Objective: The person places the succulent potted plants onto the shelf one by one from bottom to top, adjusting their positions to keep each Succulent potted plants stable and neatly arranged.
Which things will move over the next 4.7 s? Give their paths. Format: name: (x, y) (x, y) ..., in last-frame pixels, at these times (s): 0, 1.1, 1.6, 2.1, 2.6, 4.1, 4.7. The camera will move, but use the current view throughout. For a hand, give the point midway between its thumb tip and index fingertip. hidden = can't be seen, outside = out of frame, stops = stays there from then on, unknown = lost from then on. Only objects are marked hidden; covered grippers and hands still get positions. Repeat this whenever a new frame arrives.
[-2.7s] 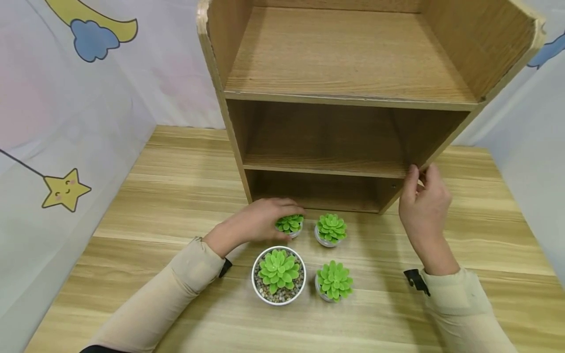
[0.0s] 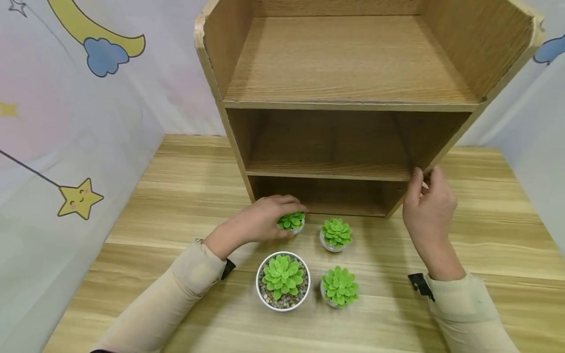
small succulent in white pot: (291, 221) (285, 207) (284, 201) (288, 193) stops
left hand: (295, 222) (290, 207) (289, 199) (292, 193) stops

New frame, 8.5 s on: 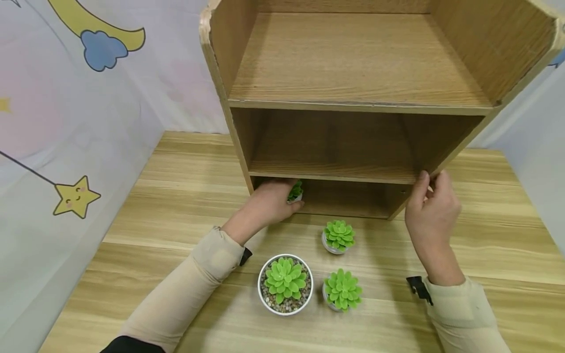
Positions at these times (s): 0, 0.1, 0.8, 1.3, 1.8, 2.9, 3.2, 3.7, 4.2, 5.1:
left hand: (297, 189) (298, 189) (301, 188) (301, 192) (307, 196) (306, 207) (305, 209) (308, 213) (311, 216) (325, 224)

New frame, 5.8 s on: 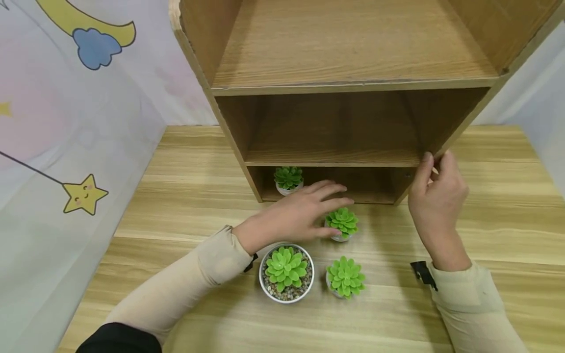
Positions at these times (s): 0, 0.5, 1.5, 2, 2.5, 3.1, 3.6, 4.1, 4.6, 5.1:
left hand: (341, 217) (349, 222) (346, 232) unknown

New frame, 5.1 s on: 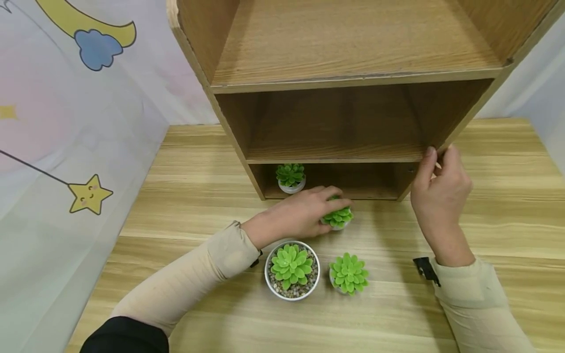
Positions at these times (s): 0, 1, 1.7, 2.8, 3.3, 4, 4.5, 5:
small succulent in white pot: (337, 214) hidden (333, 203) (330, 193) (327, 190) stops

